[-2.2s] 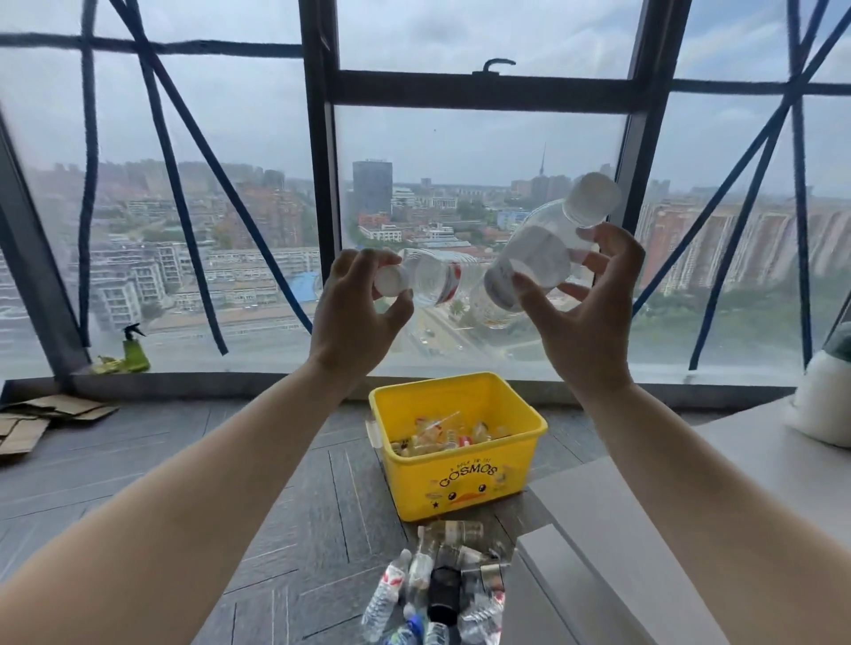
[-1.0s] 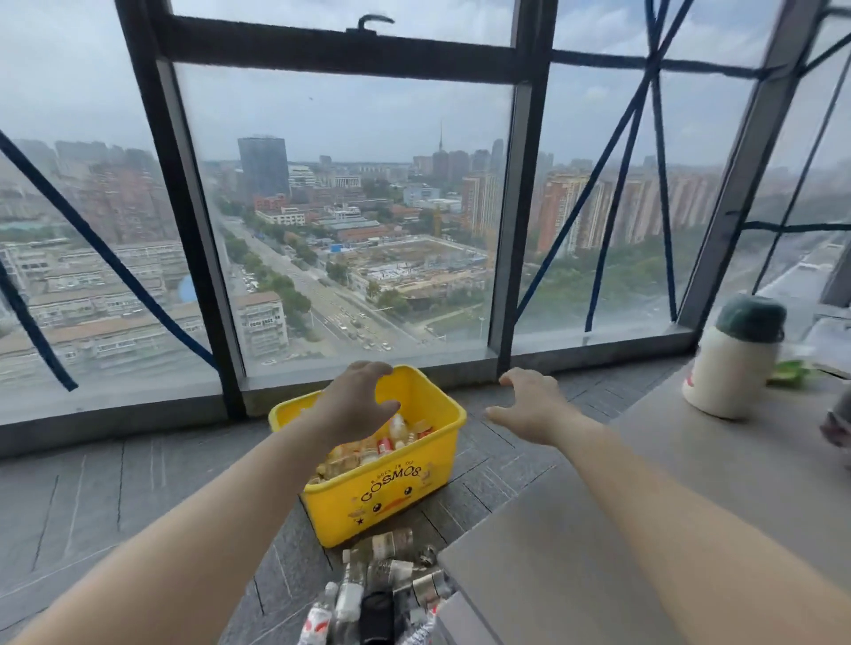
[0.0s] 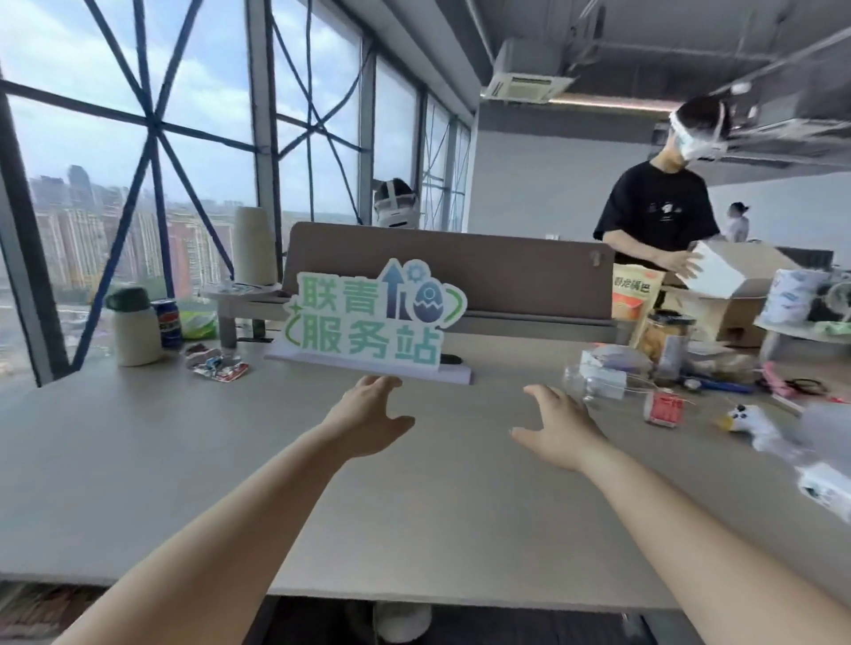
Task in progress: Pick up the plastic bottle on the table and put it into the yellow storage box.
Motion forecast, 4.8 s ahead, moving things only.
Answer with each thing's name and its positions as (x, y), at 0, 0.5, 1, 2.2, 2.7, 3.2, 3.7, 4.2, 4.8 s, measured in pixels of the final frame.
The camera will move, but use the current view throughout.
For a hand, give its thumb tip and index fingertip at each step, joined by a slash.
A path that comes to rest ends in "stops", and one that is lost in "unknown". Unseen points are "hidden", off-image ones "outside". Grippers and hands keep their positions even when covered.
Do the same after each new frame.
red-label bottle with yellow cap: (664, 408) (664, 408) (664, 408) (559, 408) (269, 380) outside outside outside outside
clear bottle with white label and green logo: (824, 489) (824, 489) (840, 471) (628, 442) (353, 415) outside outside outside outside
left hand: (415, 416)/(399, 377) (587, 418)/(573, 384) (658, 409)/(647, 369) (529, 435)/(526, 394) (244, 443)/(217, 383) outside outside outside outside
right hand: (509, 427)/(526, 385) (694, 453)/(715, 417) (802, 470)/(838, 442) (623, 450)/(628, 421) (350, 428)/(358, 390) outside outside outside outside

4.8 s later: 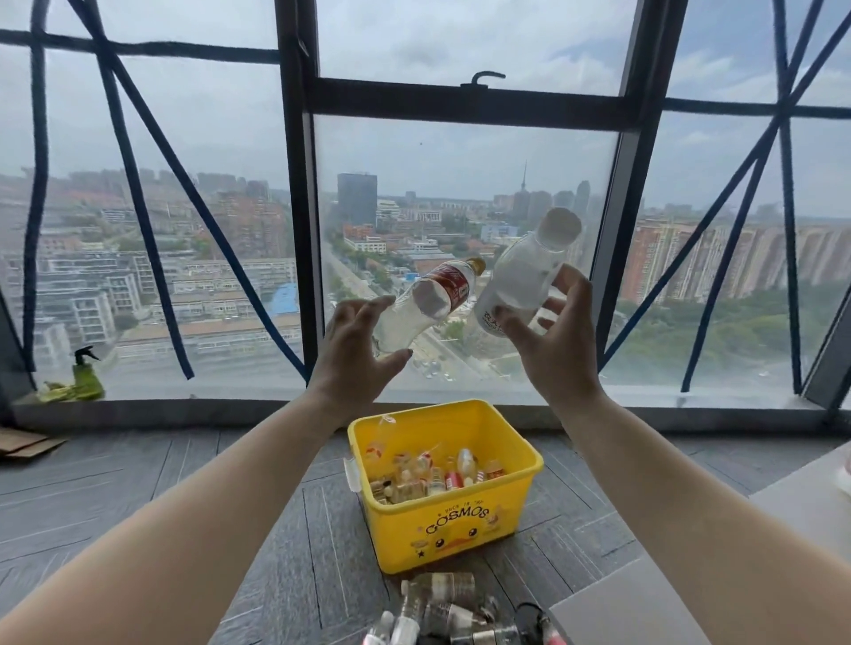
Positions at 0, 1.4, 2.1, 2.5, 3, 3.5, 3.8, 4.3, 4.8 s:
left hand: (409, 350)/(389, 294) (606, 491)/(585, 407) unknown
right hand: (495, 310)/(549, 267) (750, 540)/(759, 479) unknown

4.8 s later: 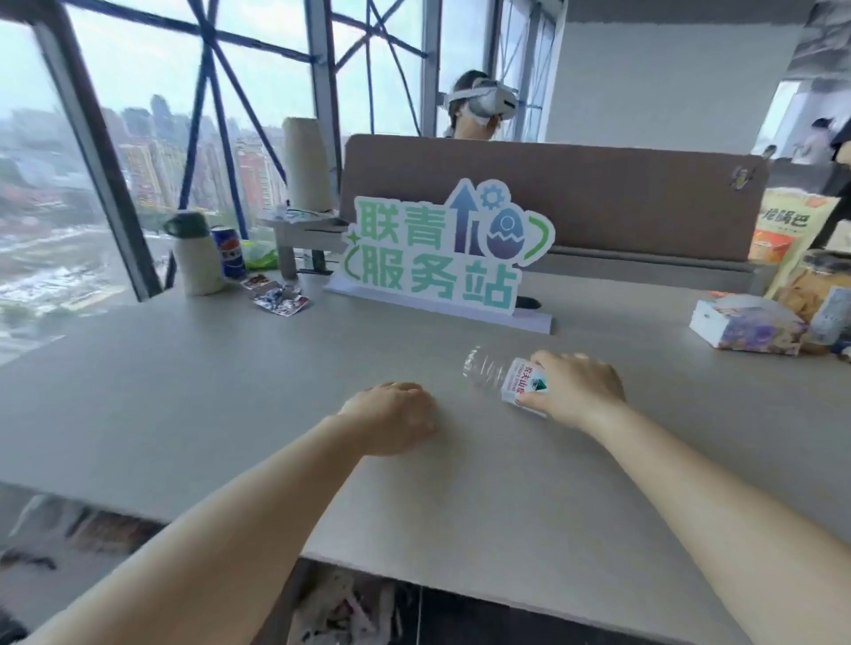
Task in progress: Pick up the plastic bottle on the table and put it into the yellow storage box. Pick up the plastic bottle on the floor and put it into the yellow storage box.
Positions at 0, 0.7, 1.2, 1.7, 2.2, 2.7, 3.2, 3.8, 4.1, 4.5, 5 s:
ribbed bottle with white label and green logo: (521, 380) outside outside outside outside outside stops
left hand: (438, 422)/(437, 398) outside outside outside outside outside outside outside outside outside outside
right hand: (515, 392)/(537, 365) outside outside outside outside outside outside outside outside outside outside

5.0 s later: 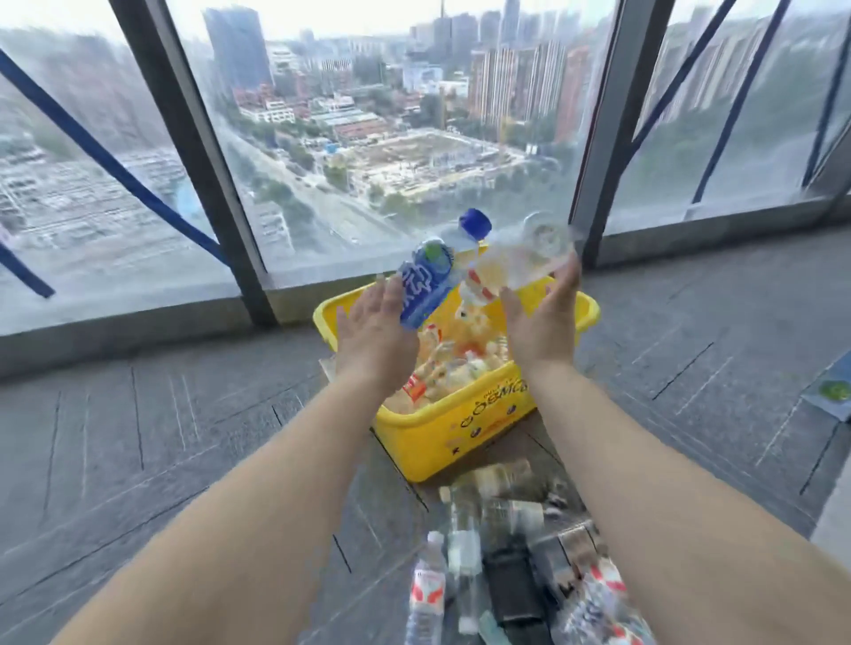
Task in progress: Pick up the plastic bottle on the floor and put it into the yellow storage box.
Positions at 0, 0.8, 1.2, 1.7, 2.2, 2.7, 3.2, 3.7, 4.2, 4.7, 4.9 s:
blue drink bottle: (432, 273) (449, 362) stops
clear bottle with red-and-white label: (516, 259) (502, 335) stops
clear bottle with red-and-white label: (427, 593) (427, 593) (427, 593) (426, 606) (404, 551) (396, 524) (441, 291) (391, 381) stops
clear bottle with white label: (464, 556) (464, 556) (464, 556) (464, 556) (460, 558) (485, 497) (511, 297) (533, 334) stops
left hand: (416, 325)/(396, 277) (407, 536)/(397, 488) (427, 604)/(412, 561) (443, 621)/(412, 559) (417, 561)/(390, 518) (401, 549)/(377, 500) (428, 321)/(398, 292) (480, 414)/(459, 368) (487, 450)/(472, 374) (477, 425)/(470, 374) (493, 445)/(498, 401)
right hand: (500, 288)/(570, 257) (557, 566)/(581, 538) (518, 558)/(541, 522) (490, 543)/(504, 509) (445, 536)/(468, 500) (461, 474)/(506, 442) (493, 308)/(538, 304) (538, 452)/(565, 440) (565, 525)/(589, 493) (564, 533)/(575, 498) (561, 543)/(558, 502)

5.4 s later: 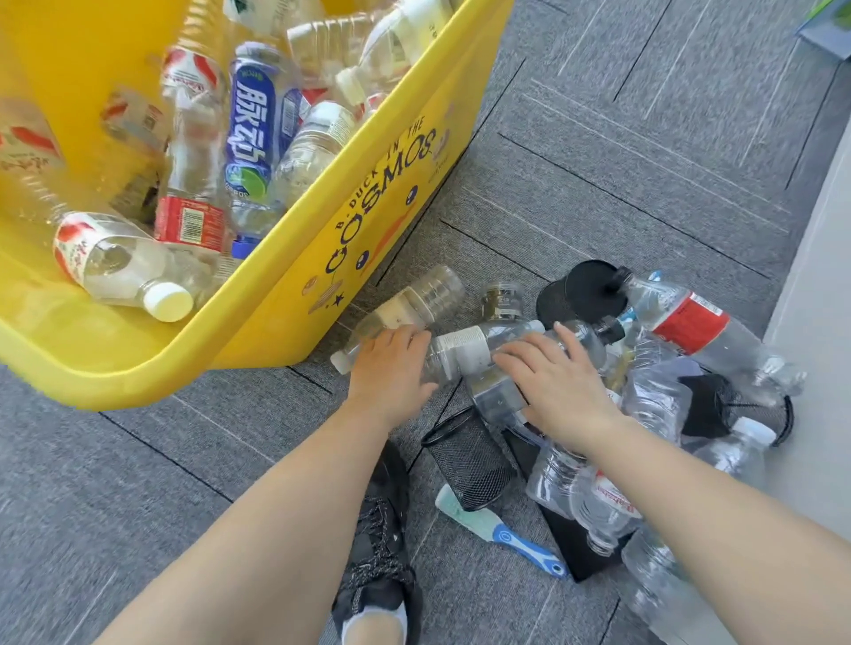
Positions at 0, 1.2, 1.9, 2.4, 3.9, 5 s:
clear bottle with white label: (461, 352) outside (217, 12) (217, 12) hidden hidden
clear bottle with gold label and black cap: (532, 372) outside (331, 72) stops
clear bottle with cream label: (402, 314) (402, 314) (402, 314) (404, 327) outside hidden
cola bottle with red label: (706, 332) (706, 332) (706, 332) (706, 332) outside outside
clear bottle with red-and-white label: (558, 472) (558, 472) (558, 472) (558, 472) (558, 472) (588, 423)

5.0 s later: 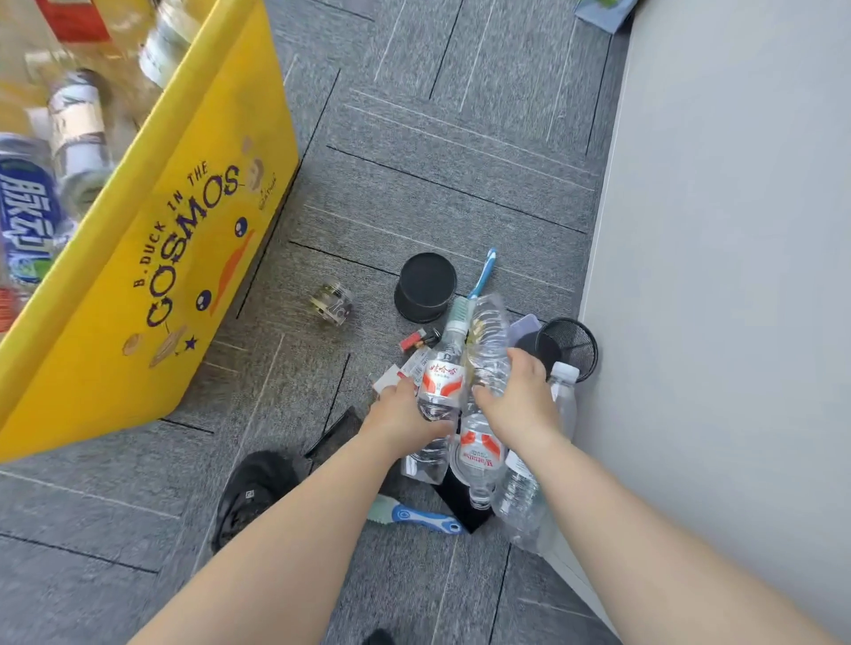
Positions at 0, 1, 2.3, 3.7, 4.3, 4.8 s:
clear bottle with red-and-white label: (483, 406) outside hidden hidden hidden hidden
clear bottle with white label: (535, 452) (535, 452) (535, 452) (465, 392) (408, 380) hidden
clear bottle with green label: hidden hidden (547, 477) (534, 454) (508, 456) outside
left hand: (456, 423)/(408, 377) outside (458, 441)/(430, 389) (471, 421)/(455, 384) (420, 407)/(396, 361) unknown
right hand: (477, 383)/(507, 348) outside (531, 435)/(593, 420) (515, 441)/(570, 424) (492, 429)/(541, 411) outside

